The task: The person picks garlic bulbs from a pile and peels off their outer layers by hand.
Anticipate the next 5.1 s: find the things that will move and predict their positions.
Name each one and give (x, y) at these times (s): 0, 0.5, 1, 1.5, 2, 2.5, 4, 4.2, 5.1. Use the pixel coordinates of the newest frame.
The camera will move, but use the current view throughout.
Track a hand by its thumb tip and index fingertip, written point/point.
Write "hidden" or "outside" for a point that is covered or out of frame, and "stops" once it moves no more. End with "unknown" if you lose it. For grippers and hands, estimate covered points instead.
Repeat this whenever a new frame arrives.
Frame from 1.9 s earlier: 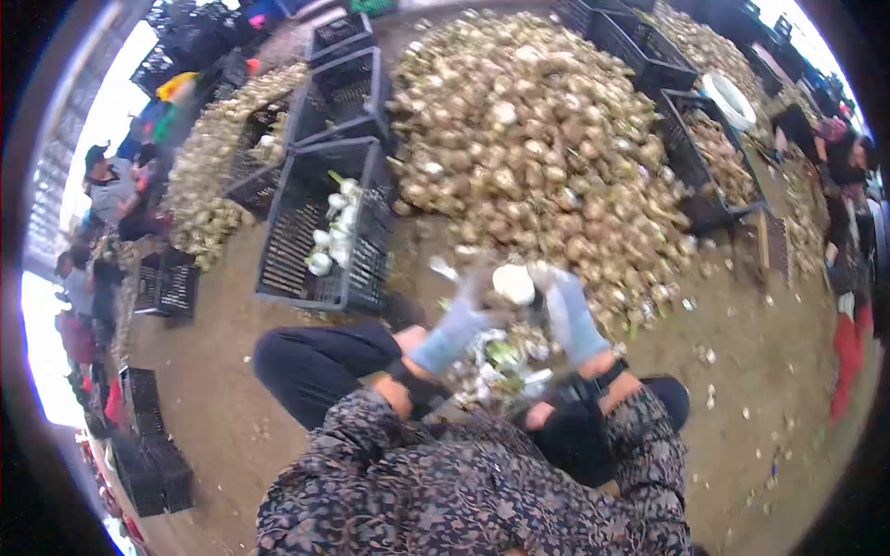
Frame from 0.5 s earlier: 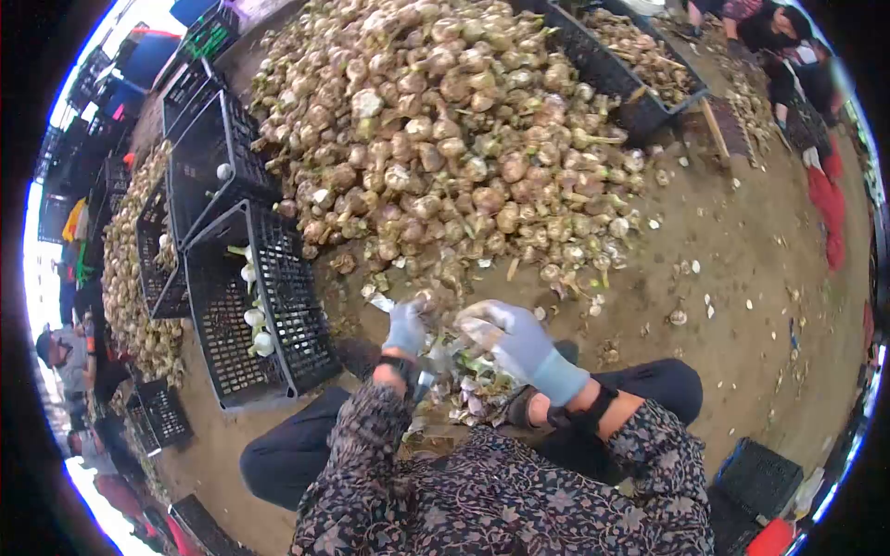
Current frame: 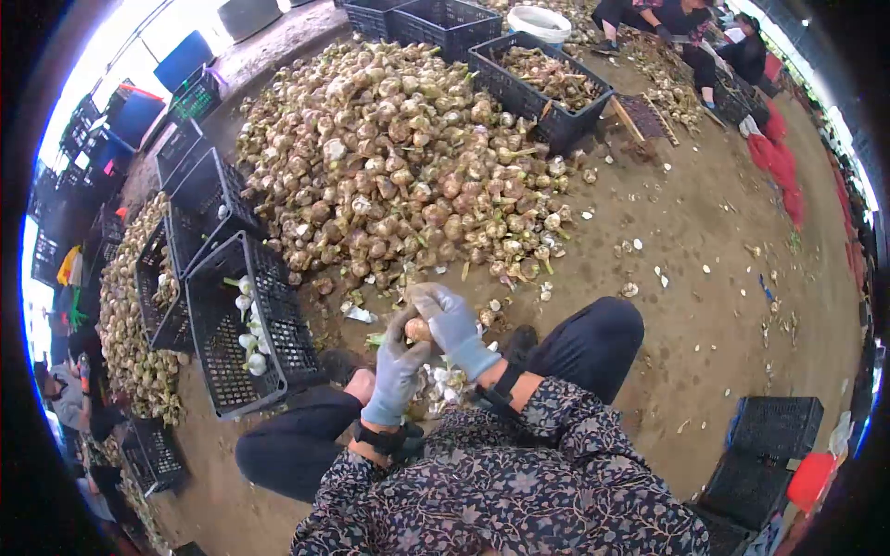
small garlic bulb with green stem: (417, 329) (400, 366) (391, 360) (387, 356) (390, 367) (388, 370) (353, 363) (356, 364) (360, 355)
left hand: (424, 339)/(417, 312) (412, 374)/(404, 344) (413, 372)/(376, 335) (365, 348)/(389, 337) (370, 355)/(392, 347) (381, 361)/(389, 348) (336, 354)/(345, 334) (341, 356)/(345, 333) (343, 341)/(342, 336)
right hand: (413, 302)/(410, 291) (411, 353)/(402, 348) (410, 354)/(403, 347) (416, 355)/(407, 348) (401, 376)/(392, 377) (407, 377)/(396, 369) (375, 383)/(362, 346) (362, 340)/(359, 330) (340, 284)/(340, 282)

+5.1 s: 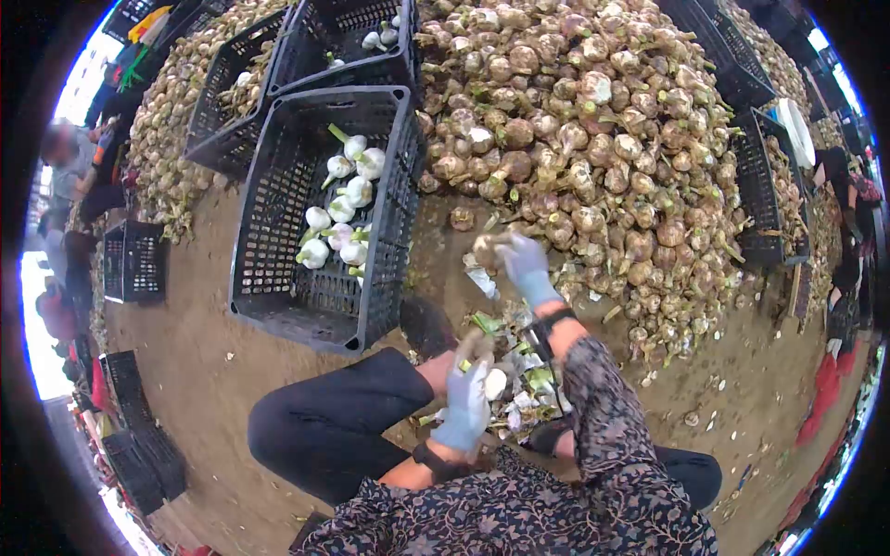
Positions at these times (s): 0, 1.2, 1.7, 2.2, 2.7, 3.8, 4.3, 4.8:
small garlic bulb with green stem: (492, 382) hidden (527, 484) (523, 491) (537, 508) (523, 473) (509, 455) hidden
garlic bulb: (488, 250) (554, 472) (552, 453) (553, 477) (573, 492) (559, 452) (539, 432) (295, 302)
left hand: (484, 356)/(476, 334) (569, 495)/(563, 438) (522, 447)/(570, 448) (536, 474)/(566, 444) (563, 491)/(589, 471) (546, 454)/(561, 440) (521, 421)/(552, 422) (314, 257)/(351, 252)
right hand: (498, 250)/(497, 242) (586, 479)/(590, 455) (599, 457)/(596, 447) (580, 505)/(577, 501) (618, 504)/(620, 463) (598, 420)/(612, 397) (539, 502)/(544, 481) (721, 462)/(746, 415)

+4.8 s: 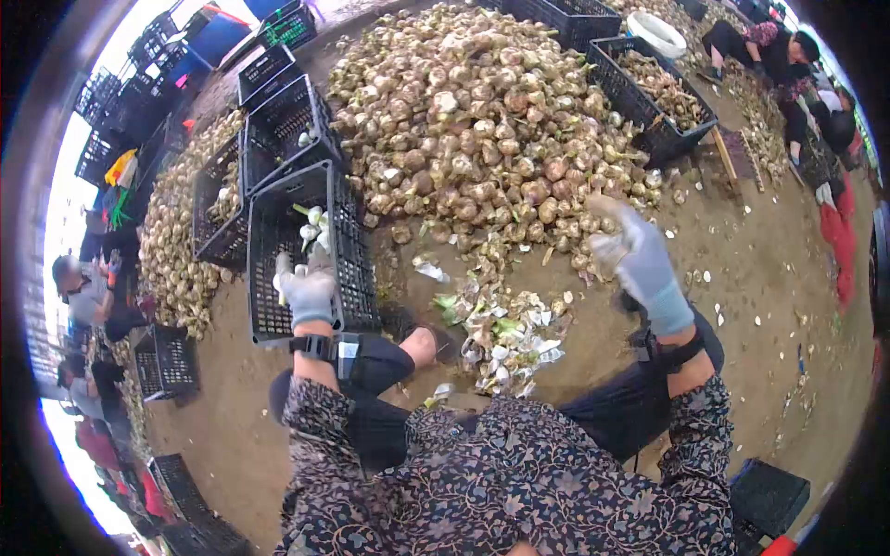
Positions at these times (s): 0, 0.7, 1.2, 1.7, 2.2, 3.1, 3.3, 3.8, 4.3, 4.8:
large garlic bulb with stem: hidden (481, 190) (508, 297) (484, 315) (505, 330) (516, 324) (500, 312) (486, 329) (486, 319) (494, 350)
left hand: (291, 252)/(310, 243) (495, 203)/(489, 193) (516, 299)/(514, 277) (501, 319)/(492, 293) (526, 343)/(491, 290) (488, 332)/(514, 332) (478, 319)/(504, 304) (468, 311)/(474, 308) (460, 310)/(483, 301) (490, 317)/(499, 314)
right hand: (592, 248)/(592, 206) (600, 247)/(605, 226) (520, 283)/(523, 270) (533, 322)/(516, 311) (528, 320)/(522, 304) (536, 310)/(537, 295) (526, 308)/(522, 294) (522, 309)/(513, 298) (493, 327)/(512, 282) (511, 337)/(509, 333)

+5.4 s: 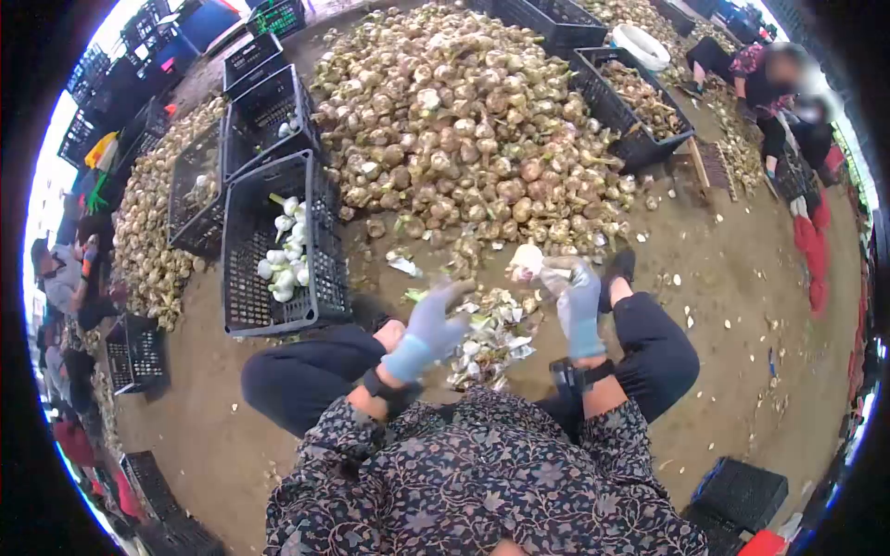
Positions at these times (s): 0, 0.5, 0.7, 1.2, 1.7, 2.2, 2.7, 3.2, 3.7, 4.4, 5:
large garlic bulb with stem: (527, 261) (501, 285) (506, 285) (489, 282) (444, 246) hidden hidden hidden hidden hidden hidden
garlic bulb with green stem: hidden hidden hidden hidden hidden hidden (445, 266) (453, 307) (456, 312) (436, 334) (464, 340)
left hand: (476, 308)/(474, 295) (481, 293)/(485, 300) (485, 296)/(490, 302) (476, 301)/(476, 304) (405, 285)/(416, 287) (404, 282)/(412, 279) (444, 290)/(429, 249) (473, 324)/(450, 283) (472, 325)/(452, 283) (421, 297)/(438, 292) (462, 316)/(487, 326)
right hand: (546, 272)/(548, 265) (499, 322)/(496, 297) (504, 321)/(500, 302) (516, 294)/(519, 281) (475, 245)/(462, 239) (539, 222)/(548, 203) (472, 249)/(465, 254) (462, 298)/(460, 288) (481, 305)/(471, 296) (447, 350)/(441, 338) (496, 308)/(499, 294)

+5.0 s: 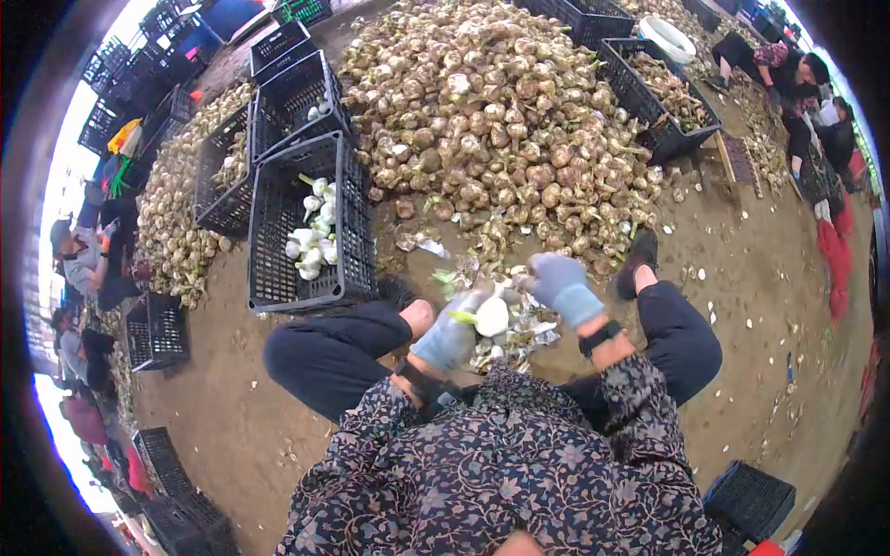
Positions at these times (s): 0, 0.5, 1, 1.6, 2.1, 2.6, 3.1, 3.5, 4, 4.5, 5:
garlic bulb with green stem: (491, 316) (489, 282) (455, 202) (413, 211) hidden hidden hidden hidden hidden hidden hidden
garlic bulb: hidden hidden hidden hidden hidden (570, 238) (458, 255) (476, 277) stops
left hand: (490, 291)/(515, 303) (469, 275)/(475, 270) (484, 301)/(480, 287) (409, 248)/(412, 247) (462, 289)/(462, 277) (484, 285)/(485, 284) (467, 264)/(455, 240) (496, 295)/(471, 249) (503, 292)/(491, 261) (480, 280)/(485, 265) (460, 270)/(472, 260)
right hand: (523, 287)/(527, 274) (508, 275)/(506, 270) (485, 195)/(473, 194) (440, 199)/(429, 203) (431, 205)/(437, 195) (555, 238)/(573, 236) (477, 271)/(462, 247) (492, 273)/(497, 251) (530, 283)/(517, 274) (520, 280)/(520, 273) (499, 290)/(497, 280)

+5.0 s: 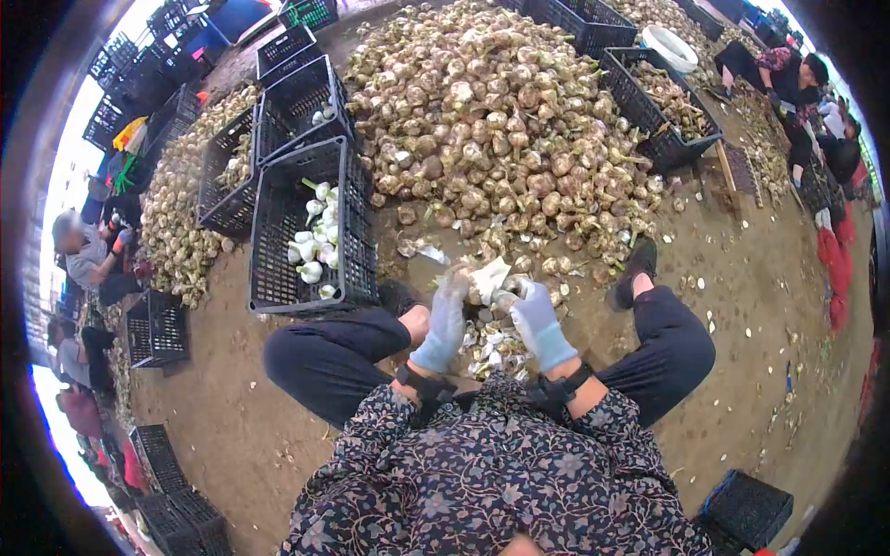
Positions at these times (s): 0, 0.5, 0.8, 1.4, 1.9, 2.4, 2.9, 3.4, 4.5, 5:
garlic bulb: (478, 285) (468, 310) (471, 324) (479, 299) (494, 228) hidden hidden hidden hidden hidden
large brownish garlic bulb: hidden hidden hidden hidden hidden hidden (523, 198) (496, 273) (508, 295) (500, 303)
left hand: (458, 276)/(471, 266) (453, 274)/(479, 285) (457, 302)/(480, 304) (465, 273)/(492, 293) (497, 346)/(500, 340) (496, 317)/(491, 311) (499, 294)/(496, 290) (507, 290)/(485, 255) (528, 307)/(494, 263) (518, 314)/(493, 273)
right hand: (496, 297)/(494, 287) (482, 333)/(477, 317) (525, 295)/(505, 293) (482, 314)/(482, 293) (515, 220)/(508, 216) (406, 178)/(405, 169) (514, 209)/(522, 194) (520, 268)/(502, 267) (547, 295)/(531, 279) (522, 301)/(521, 290)

